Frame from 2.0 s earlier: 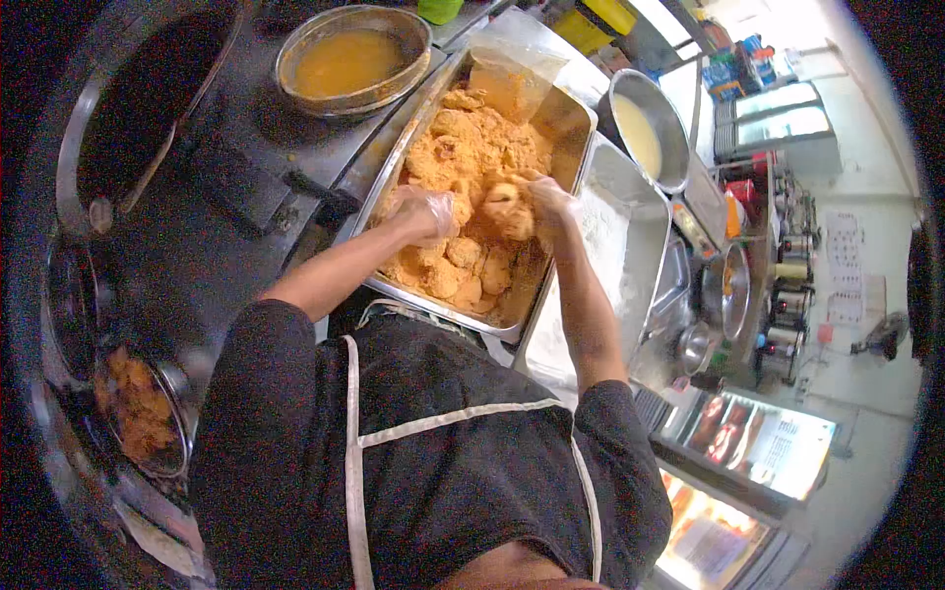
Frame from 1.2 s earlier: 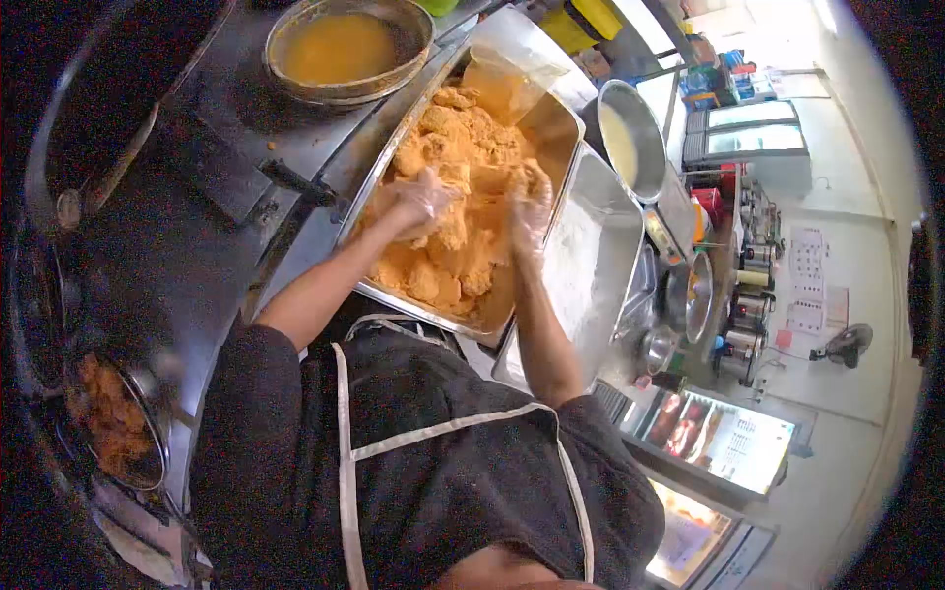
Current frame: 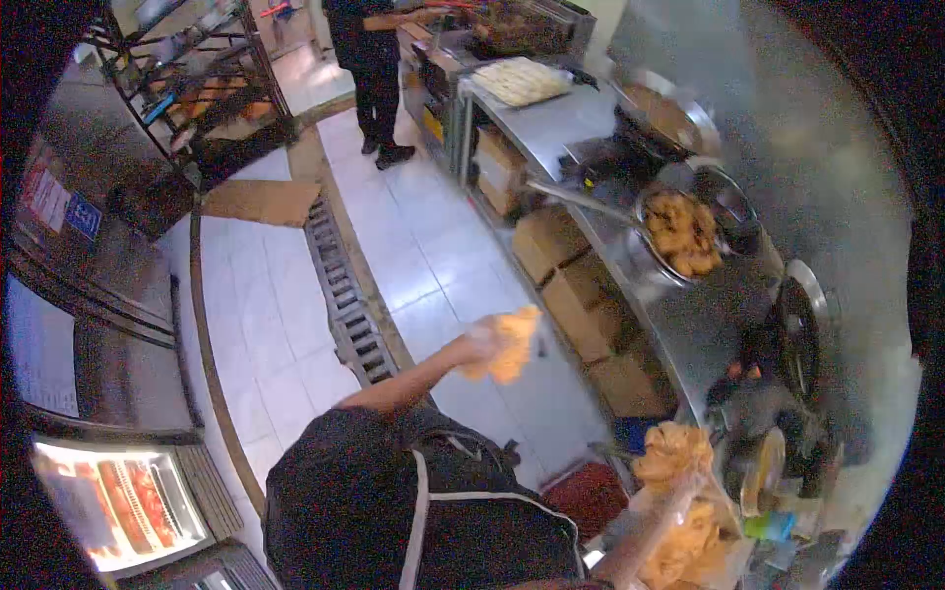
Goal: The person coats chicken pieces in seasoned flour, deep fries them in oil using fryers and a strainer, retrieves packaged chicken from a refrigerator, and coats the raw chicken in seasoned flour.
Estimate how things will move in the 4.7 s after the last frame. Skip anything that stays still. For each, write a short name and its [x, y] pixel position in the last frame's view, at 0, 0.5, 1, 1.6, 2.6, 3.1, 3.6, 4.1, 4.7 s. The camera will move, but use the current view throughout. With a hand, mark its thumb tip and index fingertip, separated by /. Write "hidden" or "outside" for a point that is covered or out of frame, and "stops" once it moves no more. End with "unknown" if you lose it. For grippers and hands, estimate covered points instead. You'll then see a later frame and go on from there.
handful of breaded chicken pieces: [506, 344] [275, 304] [327, 111] outside [520, 25] [508, 25] [508, 25] hidden hidden
handful of breaded chicken pieces: [672, 454] [501, 270] [477, 122] [493, 6] [527, 39] [524, 40] [524, 40] hidden hidden
left hand: [510, 360]/[517, 349] [273, 269]/[273, 270] [328, 65]/[332, 64] outside [516, 5]/[517, 4] [480, 14]/[483, 15] [418, 185]/[422, 184] [435, 390]/[451, 406] [669, 534]/[674, 525]
right hand: [697, 449]/[685, 439] [480, 212]/[476, 216] [463, 68]/[460, 72] outside [535, 4]/[540, 5] [479, 26]/[479, 28] [386, 199]/[387, 200] [360, 360]/[376, 370] outside/[623, 588]

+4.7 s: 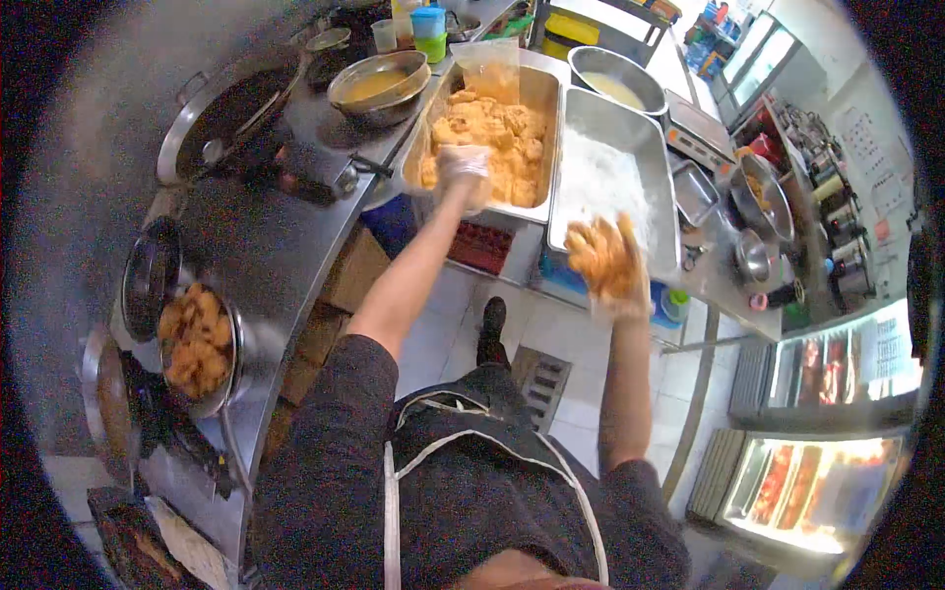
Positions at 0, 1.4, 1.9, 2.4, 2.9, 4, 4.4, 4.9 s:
handful of breaded chicken pieces: hidden hidden hidden hidden hidden [463, 174] [453, 163] [450, 144]
handful of breaded chicken pieces: hidden hidden hidden hidden hidden [523, 162] [520, 140] [524, 135]
left hand: [491, 166]/[479, 167] [470, 121]/[460, 130] [463, 118]/[464, 115] [475, 110]/[468, 111] [476, 134]/[495, 111] [458, 167]/[479, 157] [451, 161]/[459, 147] [456, 141]/[448, 134]
right hand: [628, 225]/[597, 219] [500, 118]/[503, 118] [502, 132]/[494, 119] [492, 134]/[490, 131] [525, 112]/[525, 111] [512, 123]/[514, 134] [505, 113]/[497, 115] [511, 111]/[509, 107]

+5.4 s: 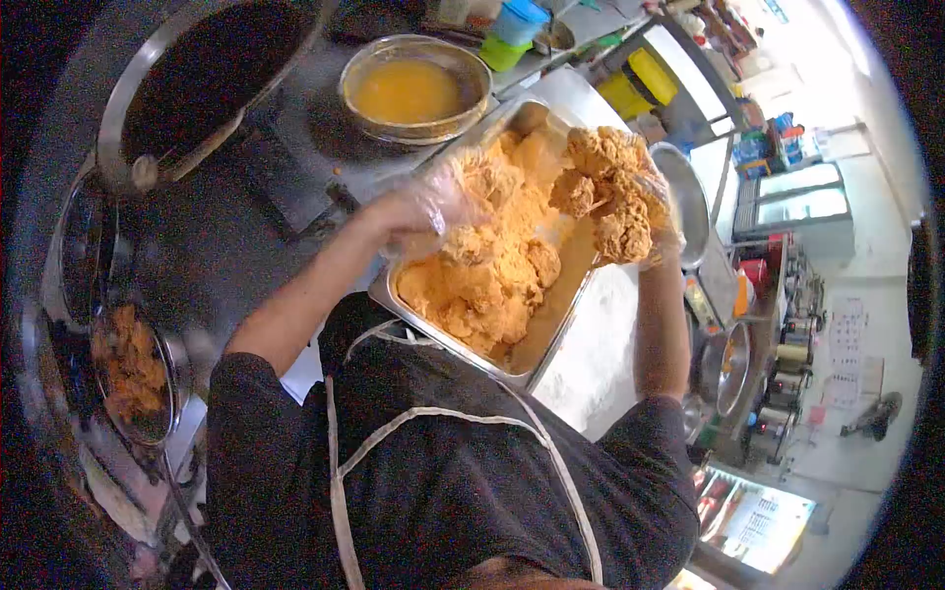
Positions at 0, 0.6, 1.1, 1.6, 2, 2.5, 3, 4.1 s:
handful of breaded chicken pieces: [481, 204] [197, 41] [205, 127] [138, 125] hidden hidden hidden hidden
handful of breaded chicken pieces: [607, 192] outside [244, 85] [192, 75] hidden hidden hidden hidden
handful of breaded chicken pieces: hidden hidden hidden hidden hidden hidden [547, 249] [532, 283]
left hand: [478, 221]/[476, 191] [206, 61]/[212, 53] [202, 103]/[192, 95] [425, 208]/[405, 195] [453, 298]/[459, 298] [474, 249]/[478, 248] [513, 206]/[523, 200] [496, 276]/[498, 266]
right hand: [633, 168]/[618, 136] outside [224, 51]/[230, 42] outside [534, 258]/[541, 247] [513, 263]/[513, 248] [547, 221]/[536, 212] [516, 262]/[517, 255]

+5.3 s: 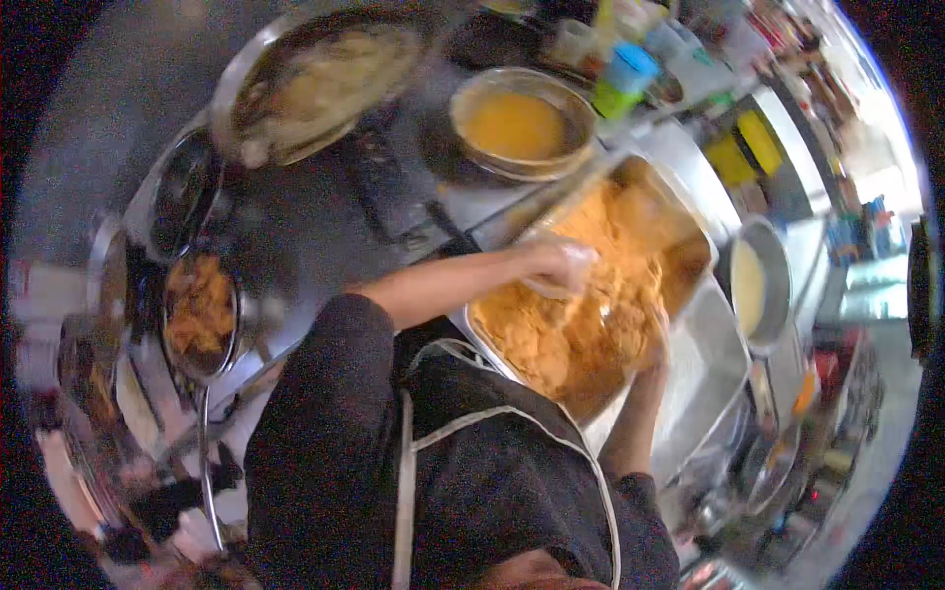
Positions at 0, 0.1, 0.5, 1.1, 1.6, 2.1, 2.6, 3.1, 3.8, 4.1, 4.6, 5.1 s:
handful of breaded chicken pieces: [569, 292] [579, 276] [486, 65] [269, 97] hidden hidden hidden hidden hidden hidden hidden hidden
handful of breaded chicken pieces: [628, 327] [624, 316] [623, 327] [617, 323] [661, 291] outside [334, 33] hidden hidden hidden hidden hidden
left hand: [575, 286]/[577, 272] [587, 273]/[588, 254] [444, 101]/[437, 78] [266, 91]/[260, 93] [476, 259]/[483, 250] [512, 348]/[514, 351] [456, 306]/[465, 309] [484, 308]/[494, 314] [551, 300]/[549, 305] [564, 271]/[577, 279] [529, 321]/[531, 318] [571, 276]/[571, 280]
right hand: [647, 297]/[633, 288] [641, 297]/[625, 289] [647, 300]/[628, 294] [644, 297]/[628, 294] [689, 267]/[665, 255] outside [317, 23]/[321, 10] outside [595, 287]/[609, 283] [564, 289]/[584, 282] [590, 320]/[594, 325] [588, 313]/[587, 309]

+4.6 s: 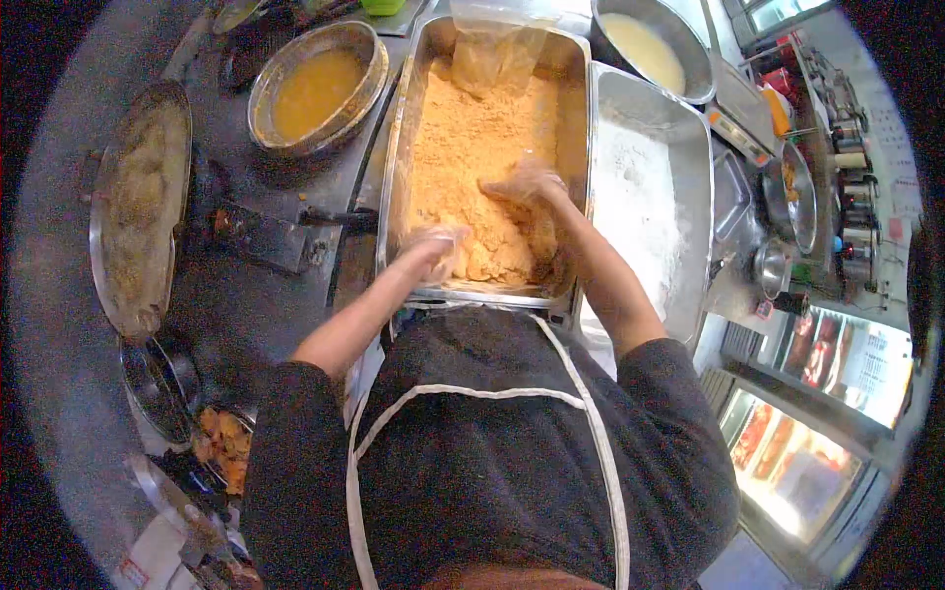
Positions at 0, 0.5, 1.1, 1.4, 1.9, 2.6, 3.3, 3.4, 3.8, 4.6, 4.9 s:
handful of breaded chicken pieces: hidden hidden hidden hidden [442, 162] [154, 177] hidden hidden hidden hidden hidden
handful of breaded chicken pieces: hidden hidden hidden [515, 207] [522, 190] [517, 201] [490, 52] outside [134, 102] hidden hidden
left hand: [458, 234]/[460, 229] [458, 168]/[464, 169] [446, 220]/[448, 176] [453, 204]/[455, 200] [436, 146]/[450, 150] [153, 163]/[151, 156] [382, 218]/[387, 191] [452, 228]/[456, 213] [436, 249]/[438, 247] [463, 295]/[478, 266] [467, 246]/[473, 240]
right hand: [507, 190]/[518, 190] [499, 185]/[496, 182] [485, 219]/[489, 213] [504, 184]/[506, 171] [511, 165]/[509, 167] [507, 162]/[504, 170] [474, 25]/[471, 28] outside [135, 113]/[129, 106] unknown

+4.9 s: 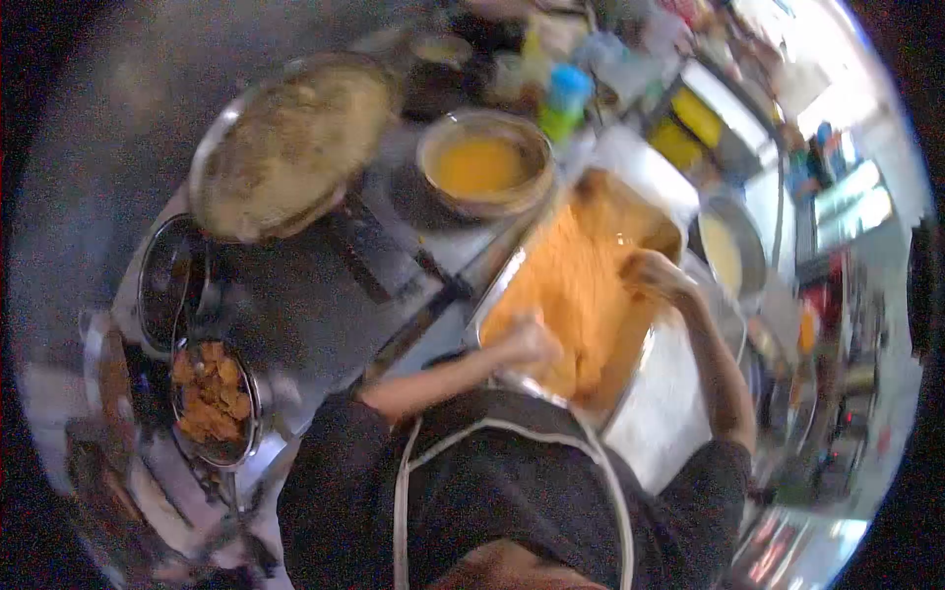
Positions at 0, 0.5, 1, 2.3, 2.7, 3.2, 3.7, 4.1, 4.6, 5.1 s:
handful of breaded chicken pieces: hidden hidden [560, 304] [559, 280] [555, 303] [558, 303] [534, 312] [535, 340] [543, 282] [556, 289]
left hand: [551, 353]/[556, 350] [552, 354]/[556, 354] [563, 279]/[564, 287] [566, 282]/[566, 265] [573, 289]/[562, 281] [577, 288]/[577, 267] [552, 302]/[548, 296] [546, 330]/[545, 326] [554, 278]/[554, 274] [569, 267]/[568, 266]
right hand: [629, 287]/[628, 280] [580, 351]/[573, 352] [597, 300]/[583, 295] [623, 288]/[627, 278] [575, 304]/[578, 304] [590, 296]/[586, 298] [592, 343]/[591, 337] [567, 372]/[567, 369] [602, 290]/[608, 290] [606, 291]/[605, 286]

